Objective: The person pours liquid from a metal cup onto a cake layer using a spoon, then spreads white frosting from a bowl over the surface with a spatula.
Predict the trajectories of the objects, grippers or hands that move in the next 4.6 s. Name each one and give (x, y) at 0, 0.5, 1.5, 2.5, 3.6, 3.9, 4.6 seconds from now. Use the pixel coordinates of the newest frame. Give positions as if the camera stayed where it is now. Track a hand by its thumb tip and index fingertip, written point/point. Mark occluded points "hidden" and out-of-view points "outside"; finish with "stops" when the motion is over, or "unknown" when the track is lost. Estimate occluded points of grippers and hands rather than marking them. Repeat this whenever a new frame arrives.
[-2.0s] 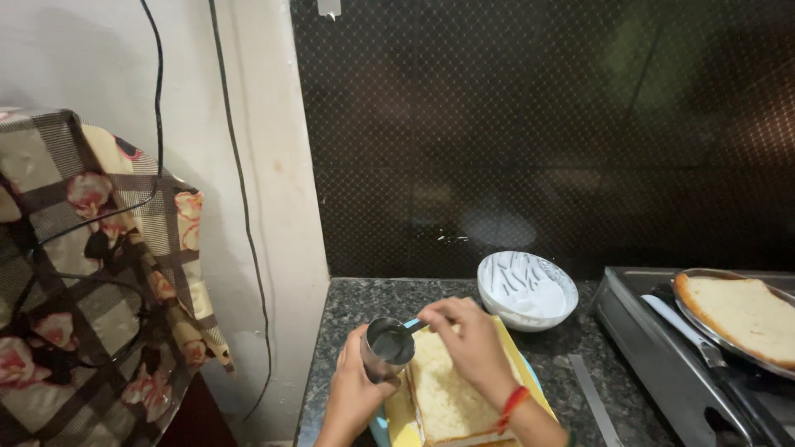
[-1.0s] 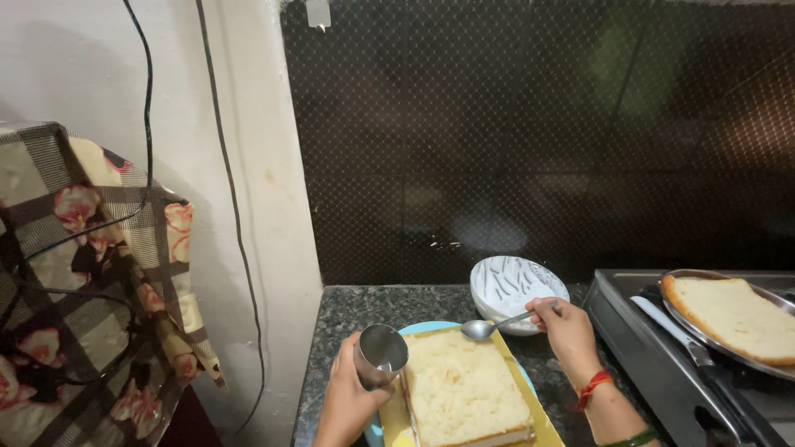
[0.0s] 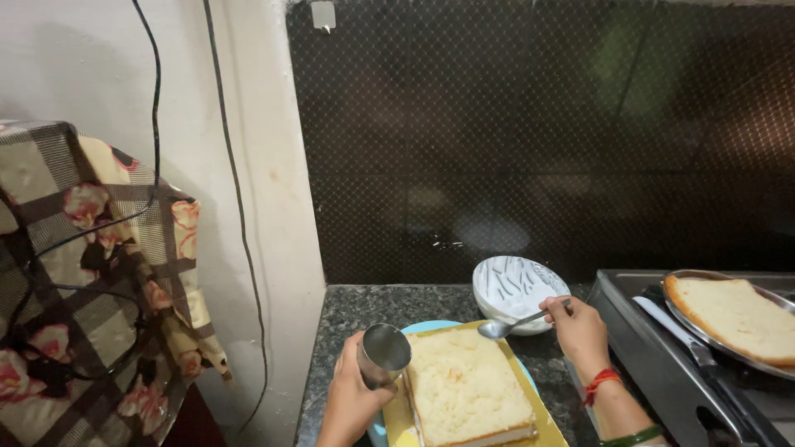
metal spoon: (519, 323) (510, 342) (416, 340) (486, 341) (416, 339) (456, 334) (471, 354)
right hand: (552, 299)/(544, 307) (539, 315)/(531, 325) (422, 323)/(419, 331) (518, 320)/(512, 326) (436, 314)/(428, 323) (499, 308)/(486, 317) (500, 325)/(494, 334)

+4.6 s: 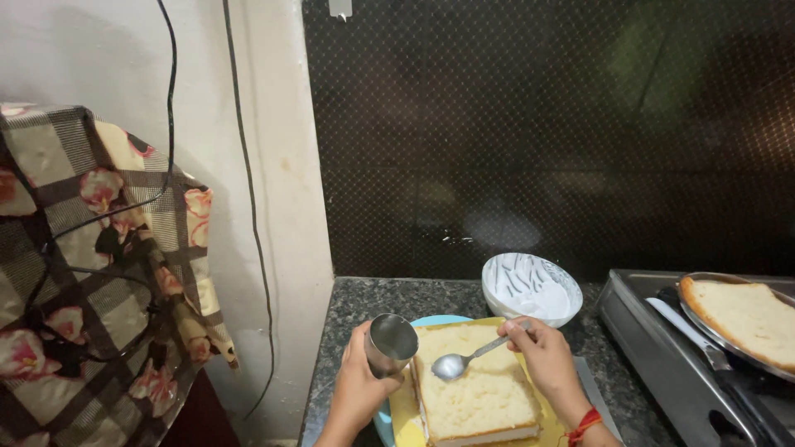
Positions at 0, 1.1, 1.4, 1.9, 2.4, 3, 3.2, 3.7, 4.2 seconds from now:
metal spoon: (478, 353) (424, 324) (420, 337) (487, 352) (486, 345) (483, 309) (426, 321) (435, 334) (521, 350)
right hand: (509, 325)/(502, 333) (457, 302)/(447, 305) (447, 310)/(439, 318) (521, 323)/(513, 334) (517, 323)/(512, 327) (525, 302)/(518, 304) (463, 304)/(456, 305) (479, 306)/(467, 316) (554, 328)/(545, 334)

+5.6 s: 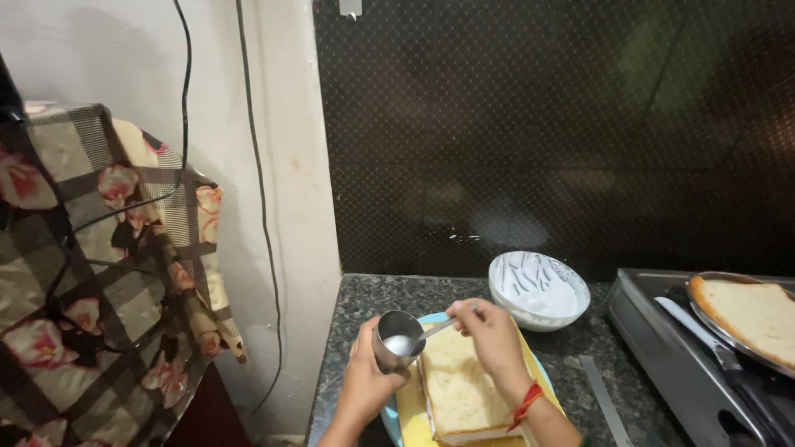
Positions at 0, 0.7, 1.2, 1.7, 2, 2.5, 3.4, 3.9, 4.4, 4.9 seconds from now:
metal spoon: (429, 333) (480, 351) (484, 359) (479, 354) (473, 354) (455, 313) (484, 341) (493, 371) (483, 372) (482, 361)
right hand: (459, 306)/(450, 315) (514, 326)/(505, 332) (517, 332)/(510, 340) (509, 328)/(503, 334) (503, 331)/(498, 336) (494, 302)/(485, 303) (523, 314)/(515, 323) (529, 342)/(521, 351) (518, 347)/(509, 355) (516, 341)/(509, 345)

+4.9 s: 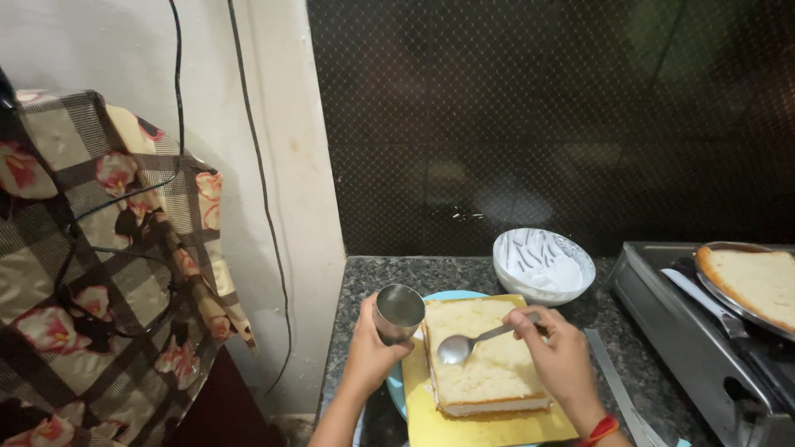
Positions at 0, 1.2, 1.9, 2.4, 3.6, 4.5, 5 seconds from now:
metal spoon: (483, 337) (483, 323) (493, 351) (487, 350) (462, 304) (492, 330) (505, 355)
right hand: (517, 316)/(510, 320) (524, 296)/(514, 305) (523, 320)/(519, 332) (515, 320)/(511, 330) (504, 290)/(496, 289) (531, 304)/(524, 311) (537, 327)/(530, 337)

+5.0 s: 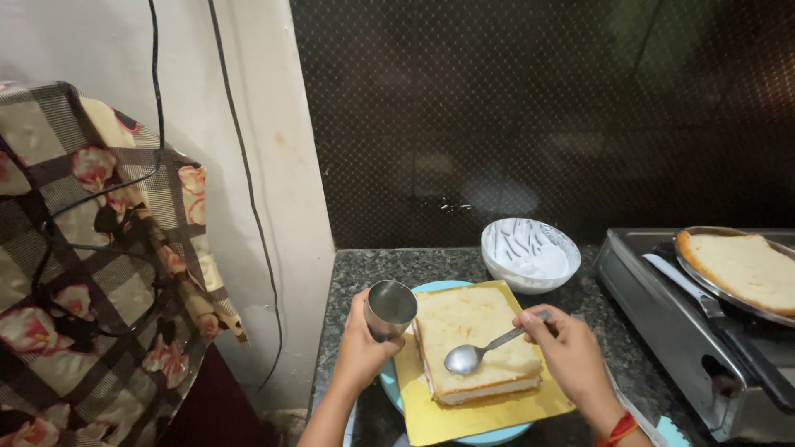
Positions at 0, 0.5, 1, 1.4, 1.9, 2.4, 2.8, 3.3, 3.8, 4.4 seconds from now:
metal spoon: (493, 344) (497, 346) (496, 321) (422, 303) (458, 302) (512, 338) (506, 343) (451, 298) (425, 305) (503, 340)
right hand: (524, 315)/(518, 325) (526, 321)/(521, 327) (536, 301)/(528, 305) (426, 296)/(428, 296) (500, 277)/(491, 283) (548, 315)/(541, 321) (539, 318)/(534, 326) (483, 284)/(480, 281) (457, 280)/(448, 288) (539, 317)/(530, 322)

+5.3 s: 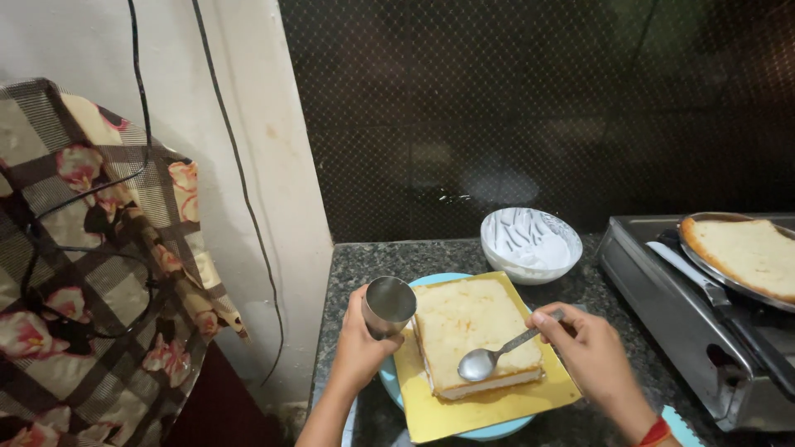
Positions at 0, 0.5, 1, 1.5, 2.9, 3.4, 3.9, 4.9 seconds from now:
metal spoon: (509, 346) (528, 340) (518, 296) (413, 302) (526, 345) (540, 347) (536, 338) (419, 305)
right hand: (539, 318)/(533, 323) (558, 309)/(553, 318) (565, 286)/(555, 285) (417, 292)/(416, 295) (566, 315)/(555, 324) (578, 314)/(566, 324) (577, 311)/(566, 316) (436, 285)/(431, 291)

